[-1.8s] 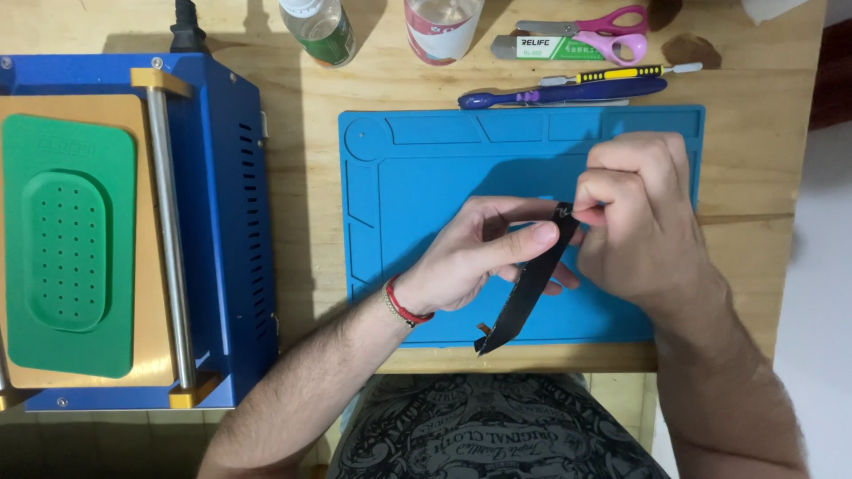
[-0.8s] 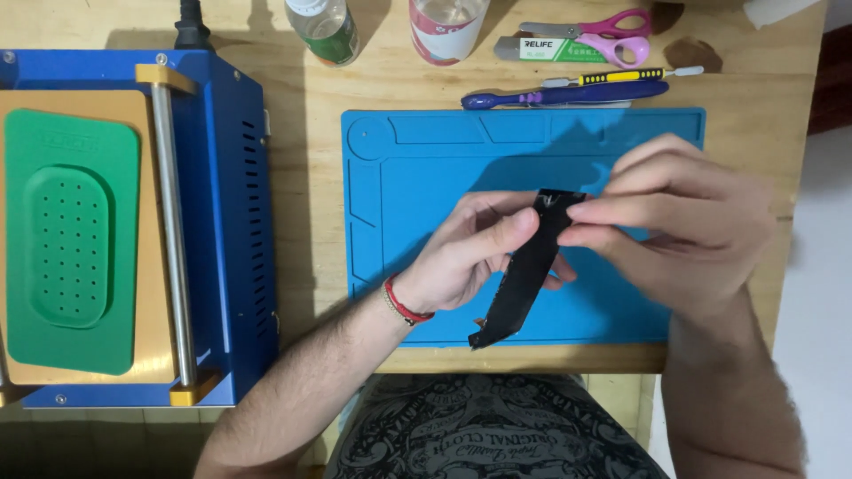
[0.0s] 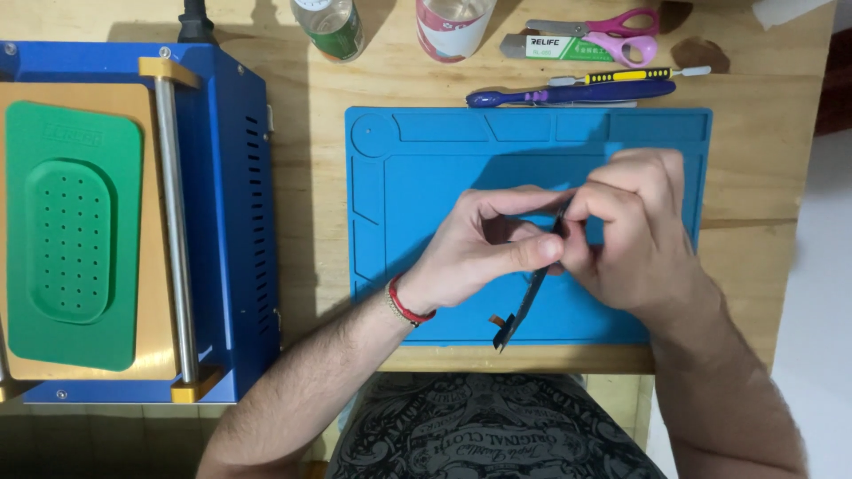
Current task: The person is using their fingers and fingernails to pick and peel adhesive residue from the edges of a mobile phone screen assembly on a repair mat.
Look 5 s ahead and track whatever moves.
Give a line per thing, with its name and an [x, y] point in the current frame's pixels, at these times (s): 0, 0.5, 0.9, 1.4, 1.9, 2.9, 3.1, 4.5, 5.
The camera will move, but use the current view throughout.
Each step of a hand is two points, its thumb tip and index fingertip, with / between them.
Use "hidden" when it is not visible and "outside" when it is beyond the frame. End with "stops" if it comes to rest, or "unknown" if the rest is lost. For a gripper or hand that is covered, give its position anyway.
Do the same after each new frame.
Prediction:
black phone screen assembly: [534, 279] [538, 265] [540, 269] [532, 280] [530, 257] [523, 272] [527, 279] stops
left hand: [553, 247]/[574, 195] [545, 222]/[585, 200] [542, 232]/[589, 195] [558, 266]/[578, 201] [535, 215]/[577, 182] [561, 232]/[588, 220] [558, 236]/[600, 229] [546, 228]/[583, 248] [552, 245]/[593, 212]
right hand: [566, 221]/[580, 208] [629, 188]/[651, 188] [577, 216]/[581, 211] [573, 235]/[581, 222] [603, 213]/[632, 259] [593, 209]/[596, 192] [738, 173]/[703, 187] [575, 218]/[579, 218] [574, 230]/[582, 225]

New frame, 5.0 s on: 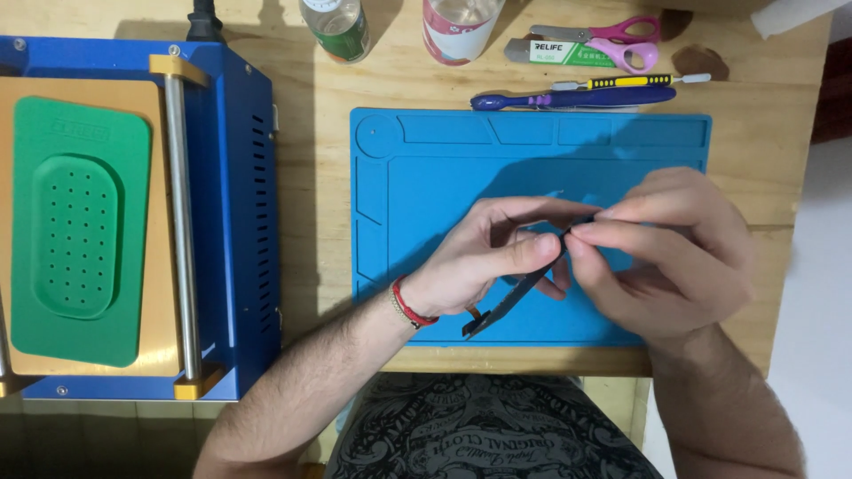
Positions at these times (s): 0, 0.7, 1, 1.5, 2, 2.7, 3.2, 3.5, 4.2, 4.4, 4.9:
black phone screen assembly: [527, 279] [520, 283] [513, 270] [514, 281] [517, 278] [530, 262] [537, 257] [543, 263] [541, 263] stops
left hand: [556, 245]/[595, 214] [553, 249]/[588, 206] [554, 220]/[583, 209] [559, 225]/[585, 224] [556, 222]/[587, 228] [525, 196]/[585, 244] [509, 204]/[593, 242] [523, 219]/[516, 265] [518, 218]/[515, 265] [509, 221]/[502, 266] [518, 215]/[530, 255]
right hand: [577, 231]/[585, 226] [574, 244]/[587, 225] [567, 240]/[572, 224] [561, 248]/[576, 230] [563, 225]/[584, 211] [613, 174]/[650, 218] [623, 223]/[606, 146] [554, 199]/[542, 185] [563, 214]/[543, 155] [557, 220]/[550, 144] [555, 224]/[546, 143]

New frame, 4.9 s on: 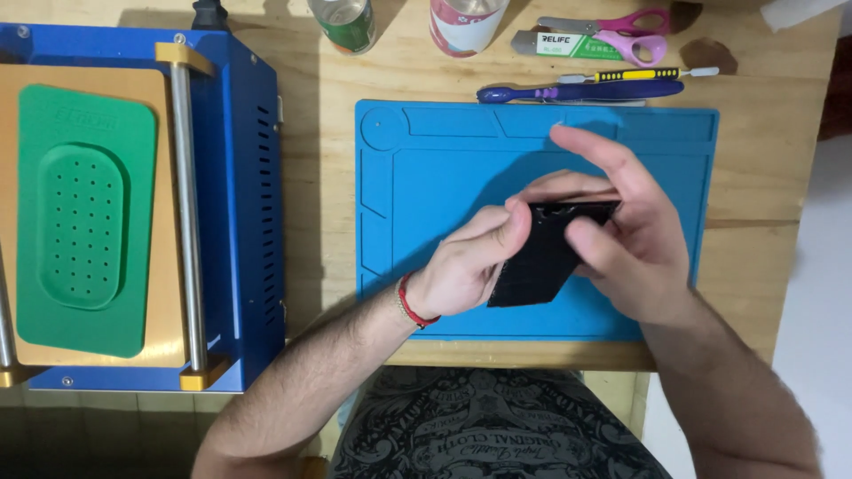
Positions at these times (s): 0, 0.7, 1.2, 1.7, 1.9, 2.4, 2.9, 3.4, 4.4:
left hand: [527, 206]/[538, 247] [531, 206]/[591, 228] [529, 198]/[518, 260] [528, 194]/[582, 222] [529, 201]/[560, 244] [523, 199]/[590, 244] [524, 200]/[590, 222] [519, 194]/[546, 254] [501, 191]/[557, 226]
right hand: [565, 215]/[556, 134] [564, 220]/[558, 133] [570, 219]/[578, 147] [581, 222]/[574, 132] [580, 216]/[591, 126] [568, 229]/[588, 146] [583, 221]/[581, 148] [587, 226]/[583, 180] [571, 202]/[533, 170]

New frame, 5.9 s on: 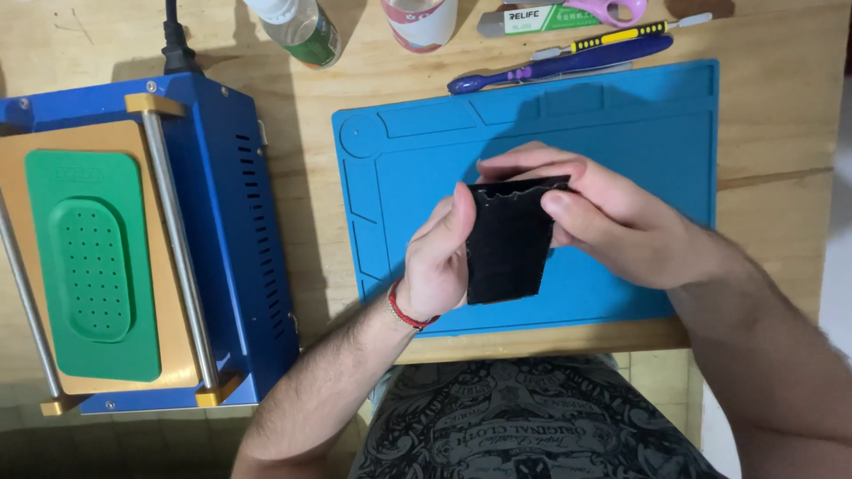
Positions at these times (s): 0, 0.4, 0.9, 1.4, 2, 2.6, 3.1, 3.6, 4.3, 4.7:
black phone screen assembly: [511, 242] [508, 223] [513, 227] [507, 230] [506, 234] [508, 238] stops
left hand: [463, 185]/[532, 215] [450, 183]/[539, 161] [454, 189]/[528, 173] [451, 185]/[540, 164] [450, 188]/[534, 186] [456, 186]/[529, 203] [460, 185]/[538, 194] [467, 183]/[546, 179] [470, 182]/[550, 167] [469, 180]/[543, 204]
right hand: [543, 198]/[488, 168] [567, 145]/[489, 133] [553, 157]/[489, 156] [544, 172]/[483, 150] [552, 171]/[483, 175] [541, 191]/[493, 184] [547, 183]/[494, 181] [542, 174]/[495, 173] [554, 168]/[486, 143] [540, 173]/[488, 141]

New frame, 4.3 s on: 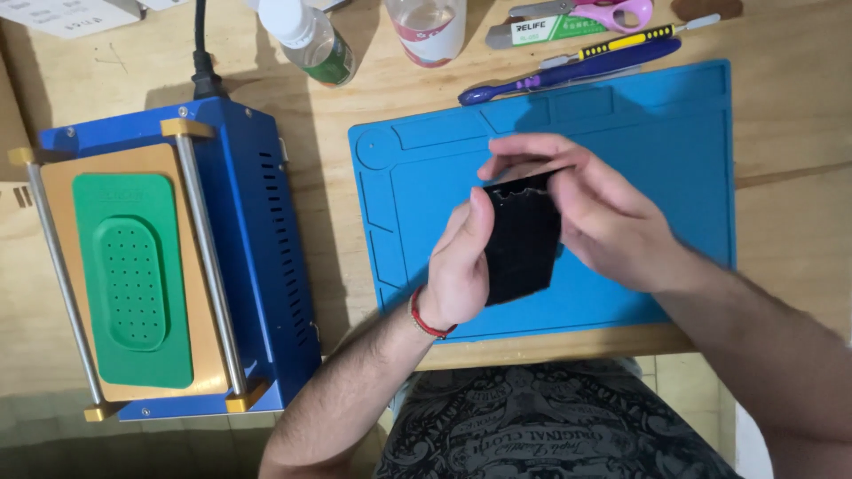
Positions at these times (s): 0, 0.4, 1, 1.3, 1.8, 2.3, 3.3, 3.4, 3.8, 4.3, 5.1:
black phone screen assembly: [520, 239] [523, 238] [515, 228] [516, 221] [520, 231] [518, 234] [511, 228] [511, 228] [509, 229] [508, 231] [511, 239]
left hand: [479, 188]/[558, 171] [478, 186]/[552, 208] [458, 172]/[549, 181] [475, 183]/[555, 140] [496, 231]/[556, 158] [495, 198]/[544, 140] [488, 174]/[541, 148] [490, 172]/[542, 149] [489, 169]/[546, 152] [488, 174]/[539, 171] [496, 175]/[549, 168]
right hand: [561, 172]/[494, 149] [548, 176]/[496, 148] [568, 184]/[560, 109] [550, 154]/[539, 174] [552, 198]/[554, 175] [549, 168]/[553, 183] [567, 147]/[559, 166] [565, 144]/[560, 162] [570, 140]/[566, 152] [559, 158]/[557, 169] [537, 184]/[536, 158]

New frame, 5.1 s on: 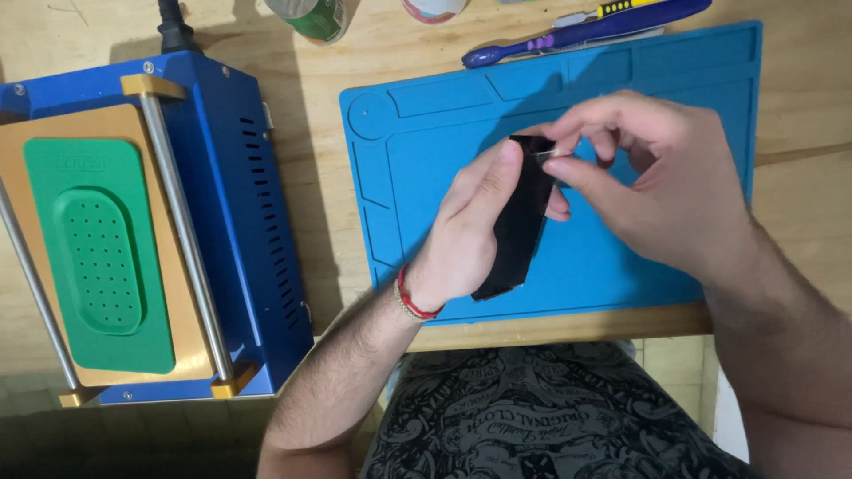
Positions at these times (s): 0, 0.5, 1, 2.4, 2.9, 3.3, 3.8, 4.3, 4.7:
left hand: [507, 149]/[563, 142] [515, 155]/[556, 213] [520, 153]/[564, 205] [528, 156]/[570, 214] [501, 145]/[575, 178] [489, 143]/[586, 137] [489, 142]/[589, 140] [476, 148]/[573, 203] [494, 163]/[567, 175]
right hand: [549, 159]/[550, 131] [565, 157]/[555, 149] [554, 153]/[562, 174] [545, 166]/[569, 129] [587, 145]/[587, 111] [607, 134]/[649, 144] [677, 92]/[665, 142] [602, 106]/[580, 141] [569, 141]/[574, 147]

